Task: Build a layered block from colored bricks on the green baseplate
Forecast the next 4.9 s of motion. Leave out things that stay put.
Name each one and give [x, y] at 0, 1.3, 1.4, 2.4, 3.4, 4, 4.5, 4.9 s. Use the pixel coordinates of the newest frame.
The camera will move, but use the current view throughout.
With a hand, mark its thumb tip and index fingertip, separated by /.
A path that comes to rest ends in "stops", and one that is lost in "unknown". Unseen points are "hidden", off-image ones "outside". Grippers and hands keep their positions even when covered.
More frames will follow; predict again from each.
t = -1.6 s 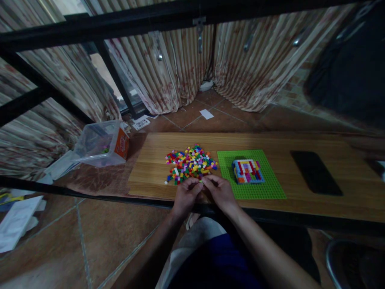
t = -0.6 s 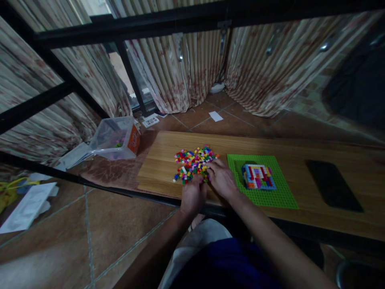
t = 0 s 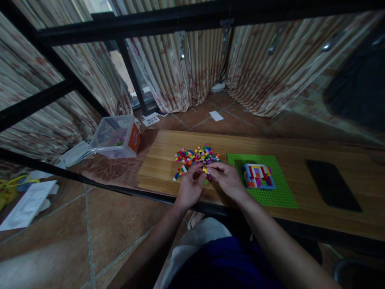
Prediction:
yellow brick: [206, 170] [206, 178] [207, 179] [218, 180] hidden hidden hidden hidden
small purple brick: hidden hidden hidden hidden [199, 163] [208, 172] hidden hidden
left hand: [206, 175]/[205, 166] [212, 180]/[208, 181] [213, 181]/[208, 182] [204, 183]/[204, 181] [197, 167]/[199, 163] [210, 173]/[209, 171] [207, 173]/[206, 170] [205, 174]/[205, 168]
right hand: [207, 168]/[205, 169] [221, 175]/[216, 176] [222, 176]/[216, 172] [219, 182]/[215, 182] [212, 169]/[209, 166] [210, 171]/[209, 175] [211, 167]/[210, 169] [210, 169]/[206, 167]

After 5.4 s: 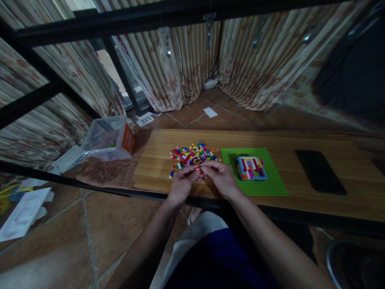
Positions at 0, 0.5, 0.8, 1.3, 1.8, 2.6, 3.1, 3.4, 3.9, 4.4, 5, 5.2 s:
orange brick: [199, 170] [195, 170] [203, 171] [265, 180] [253, 164] [252, 163] hidden hidden hidden hidden hidden hidden
left hand: [203, 171]/[202, 167] [197, 173]/[195, 166] [203, 173]/[200, 166] [224, 188]/[224, 183] [209, 180]/[212, 176] [211, 181]/[214, 178] [210, 181]/[213, 179] [211, 182]/[214, 179] [210, 184]/[214, 184] [189, 185]/[171, 168] [194, 177]/[178, 158] [196, 176]/[180, 157]
right hand: [201, 168]/[200, 168] [204, 159]/[198, 157] [204, 175]/[199, 169] [267, 183]/[263, 178] [253, 167]/[248, 164] [254, 167]/[250, 160] [253, 160]/[257, 153] [252, 161]/[258, 153] [269, 160]/[271, 155] [242, 195]/[237, 188] [200, 180]/[195, 180] [203, 176]/[199, 176]

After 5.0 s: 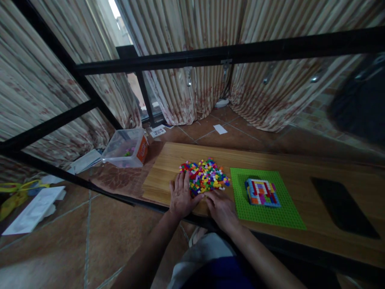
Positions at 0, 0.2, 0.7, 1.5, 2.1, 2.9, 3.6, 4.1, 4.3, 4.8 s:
yellow brick: hidden hidden hidden hidden [268, 205] [267, 186] [267, 185] [267, 185] [268, 185] hidden
left hand: [202, 193]/[188, 173] [204, 193]/[190, 171] [205, 190]/[195, 171] [209, 198]/[202, 174] [207, 194]/[204, 176] stops
right hand: [207, 198]/[202, 197] [211, 194]/[207, 194] [223, 186]/[219, 184] [219, 188]/[217, 188] [274, 211]/[267, 205] [266, 195]/[259, 192] [266, 192]/[261, 191] [266, 193]/[260, 191] [266, 192]/[261, 191] [267, 186]/[278, 179]

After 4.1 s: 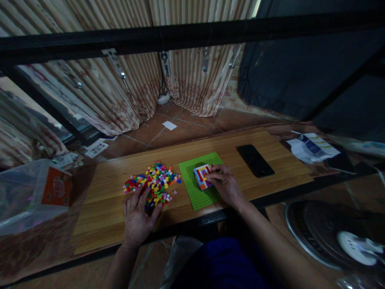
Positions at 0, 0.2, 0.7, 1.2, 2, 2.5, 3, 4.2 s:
right hand: [209, 178]/[205, 179] [209, 178]/[205, 178] [208, 172]/[215, 161] [206, 173]/[211, 163] [208, 173]/[213, 165] [203, 176]/[212, 165] [181, 189]/[175, 183] [221, 178]/[220, 175]

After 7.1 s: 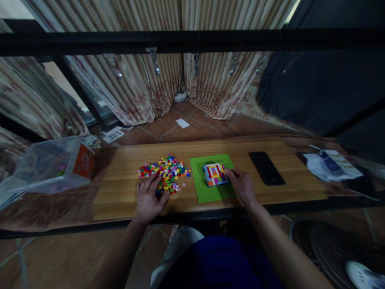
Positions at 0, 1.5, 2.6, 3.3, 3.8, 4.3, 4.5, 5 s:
small pink brick: [183, 185] hidden hidden hidden hidden hidden [199, 187] [224, 176]
right hand: [226, 170]/[225, 174] [229, 176]/[227, 175] [222, 171]/[224, 169] [233, 174]/[234, 172] [186, 196]/[181, 193] [183, 191]/[179, 193] [200, 189]/[197, 188] [226, 177]/[224, 176]

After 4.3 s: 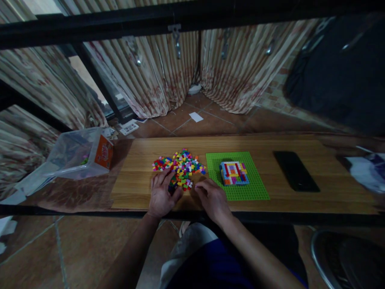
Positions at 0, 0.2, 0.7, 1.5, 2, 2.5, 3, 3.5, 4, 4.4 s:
small pink brick: hidden [216, 185] [245, 176] [241, 168] stops
left hand: [180, 188]/[176, 173] [181, 187]/[176, 173] [180, 186]/[176, 172] [180, 187]/[176, 173] [180, 186]/[176, 172] [180, 187]/[177, 173] [181, 187]/[177, 173] [180, 187]/[177, 173] [175, 185]/[174, 173] [172, 185]/[172, 173]
right hand: [197, 187]/[193, 189] [217, 188]/[213, 187] [247, 177]/[244, 176] [244, 168]/[240, 170] [245, 172]/[238, 173] [244, 169]/[243, 167] [241, 167]/[242, 166] [260, 167]/[261, 167] [210, 194]/[206, 192] [192, 188]/[186, 188]

